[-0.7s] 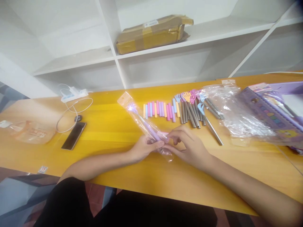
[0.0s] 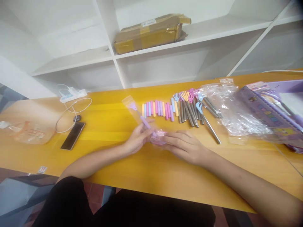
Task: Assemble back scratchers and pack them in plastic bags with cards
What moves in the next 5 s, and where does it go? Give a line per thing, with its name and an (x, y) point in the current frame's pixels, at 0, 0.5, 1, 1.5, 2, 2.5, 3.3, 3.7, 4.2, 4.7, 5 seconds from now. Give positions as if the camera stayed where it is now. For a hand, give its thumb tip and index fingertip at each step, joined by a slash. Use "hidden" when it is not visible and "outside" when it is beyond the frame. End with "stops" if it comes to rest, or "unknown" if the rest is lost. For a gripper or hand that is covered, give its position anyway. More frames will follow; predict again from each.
purple back scratcher: (144, 120) (150, 124) (150, 124) (149, 125) (150, 127) (150, 127) (153, 131) (154, 132) (155, 131) (155, 147) (154, 157)
clear plastic bag: (143, 120) (147, 119) (146, 120) (146, 120) (146, 121) (146, 122) (151, 124) (152, 126) (153, 126) (153, 144) (154, 155)
left hand: (155, 129)/(155, 122) (158, 135)/(163, 130) (163, 148)/(165, 132) (162, 147)/(165, 132) (164, 150)/(168, 135) (165, 149)/(164, 142) (163, 151)/(166, 143) (161, 152)/(167, 142) (155, 134)/(157, 129) unknown
right hand: (170, 147)/(161, 148) (165, 145)/(162, 144) (164, 143)/(164, 139) (170, 133)/(170, 126) (161, 145)/(172, 150) (161, 144)/(163, 152) (164, 145)/(162, 156) (165, 146)/(163, 157) (165, 148)/(163, 156) (165, 139)/(167, 144) (163, 135)/(164, 132)

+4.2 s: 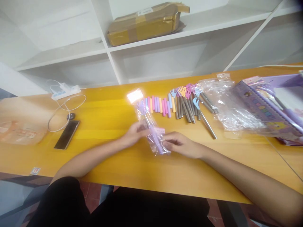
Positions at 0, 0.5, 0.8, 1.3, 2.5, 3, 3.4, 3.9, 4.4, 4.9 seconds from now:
purple back scratcher: (151, 128) (151, 145) (151, 154) (153, 159) (156, 173) (157, 170) (158, 169) stops
clear plastic bag: (149, 123) (150, 141) (151, 152) (153, 156) (156, 169) (158, 168) (159, 165) stops
pink label card: (158, 132) (158, 132) (158, 132) (162, 126) (160, 132) (166, 119) (167, 118) (162, 121) (160, 123) (158, 126)
right hand: (162, 145)/(160, 153) (162, 136)/(164, 141) (160, 132)/(160, 129) (164, 123)/(167, 125) (164, 132)/(164, 133) (167, 124)/(171, 123) (168, 123)/(166, 123) (167, 125)/(162, 115) (165, 126)/(162, 120) (164, 128)/(160, 124)

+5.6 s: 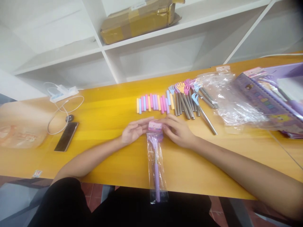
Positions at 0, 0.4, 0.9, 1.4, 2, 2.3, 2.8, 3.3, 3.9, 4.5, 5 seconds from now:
purple back scratcher: (156, 165) (156, 166) (154, 167) (151, 165) (153, 169) stops
clear plastic bag: (156, 163) (156, 162) (154, 164) (151, 163) (153, 165) stops
pink label card: (155, 127) (154, 128) (153, 130) (153, 130) (156, 132) (157, 133) (156, 133) (154, 134) (155, 134) (153, 133) (153, 131)
left hand: (140, 124)/(154, 119) (141, 124)/(154, 118) (145, 130)/(153, 117) (146, 130)/(153, 118) (152, 133)/(156, 120) (154, 134)/(157, 131) (153, 134)/(156, 129) (152, 135)/(156, 130) (155, 138)/(154, 133) (154, 137)/(152, 131) (153, 136)/(152, 130)
right hand: (163, 127)/(155, 122) (164, 129)/(154, 125) (164, 130)/(154, 128) (163, 131)/(155, 128) (162, 124)/(163, 126) (163, 125)/(163, 128) (161, 134)/(157, 133) (162, 137)/(157, 136) (160, 134)/(165, 134) (155, 137)/(162, 139) (156, 136)/(164, 138)

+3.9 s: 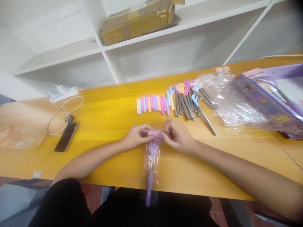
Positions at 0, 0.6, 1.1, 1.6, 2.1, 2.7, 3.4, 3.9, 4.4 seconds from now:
purple back scratcher: (151, 173) (150, 173) (151, 171) (152, 170) (153, 169) (156, 169) (168, 155) outside outside
clear plastic bag: (151, 169) (150, 168) (151, 167) (152, 166) (153, 165) (156, 164) (167, 149) outside outside
pink label card: (155, 134) (153, 134) (153, 132) (154, 130) (154, 130) (156, 129) (156, 115) outside hidden
left hand: (155, 138)/(154, 133) (154, 138)/(152, 132) (153, 136)/(152, 131) (152, 136)/(152, 129) (152, 136)/(152, 129) (153, 140)/(156, 131) (149, 134)/(153, 124) (148, 130)/(152, 130) (148, 129)/(150, 129)
right hand: (160, 135)/(165, 134) (155, 138)/(162, 140) (156, 136)/(164, 139) (158, 136)/(162, 136) (159, 135)/(162, 136) (159, 132)/(164, 133) (169, 165)/(168, 159) outside outside

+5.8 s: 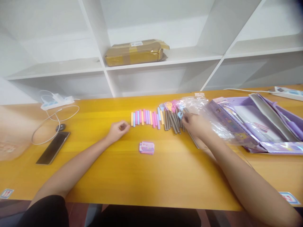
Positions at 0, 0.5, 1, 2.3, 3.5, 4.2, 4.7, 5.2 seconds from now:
yellow handle sleeve: (132, 119) (132, 119) (130, 118) (130, 121) (143, 140) (143, 143) (143, 142) (141, 135)
metal back scratcher with yellow claw: (172, 117) (172, 117) (172, 117) (174, 116) (176, 139) (177, 142) (176, 140) (169, 128)
left hand: (130, 126)/(127, 129) (129, 123)/(132, 119) (130, 124)/(131, 124) (130, 124)/(130, 125) (141, 143)/(144, 141) (140, 145)/(143, 142) (140, 144)/(143, 141) (138, 137)/(140, 133)
right hand: (183, 118)/(185, 122) (175, 122)/(179, 124) (175, 123)/(180, 126) (173, 126)/(174, 128) (169, 133)/(167, 138) (168, 136)/(168, 142) (166, 134)/(165, 139) (190, 117)/(185, 121)

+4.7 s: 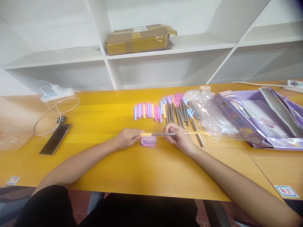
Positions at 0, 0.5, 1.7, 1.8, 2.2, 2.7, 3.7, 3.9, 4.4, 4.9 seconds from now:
yellow handle sleeve: (144, 135) (142, 128) (139, 130) (139, 130) (140, 133) (143, 137) (144, 139) (143, 133) (140, 129) (140, 131)
metal back scratcher with yellow claw: (178, 134) (172, 121) (165, 128) (164, 129) (161, 133) (160, 138) (158, 139) (157, 134) (155, 129) (155, 132)
left hand: (142, 137)/(145, 134) (140, 130)/(142, 126) (139, 132)/(142, 128) (139, 132)/(142, 129) (140, 134)/(144, 132) (142, 139)/(147, 136) (144, 140)/(148, 137) (144, 135)/(147, 133) (143, 131)/(145, 128) (143, 131)/(141, 130)
right hand: (169, 127)/(167, 133) (194, 110)/(189, 114) (177, 123)/(176, 128) (175, 124)/(175, 129) (171, 129)/(170, 134) (167, 133)/(165, 139) (165, 134)/(163, 140) (164, 133)/(164, 135) (168, 131)/(163, 127) (169, 132)/(164, 132)

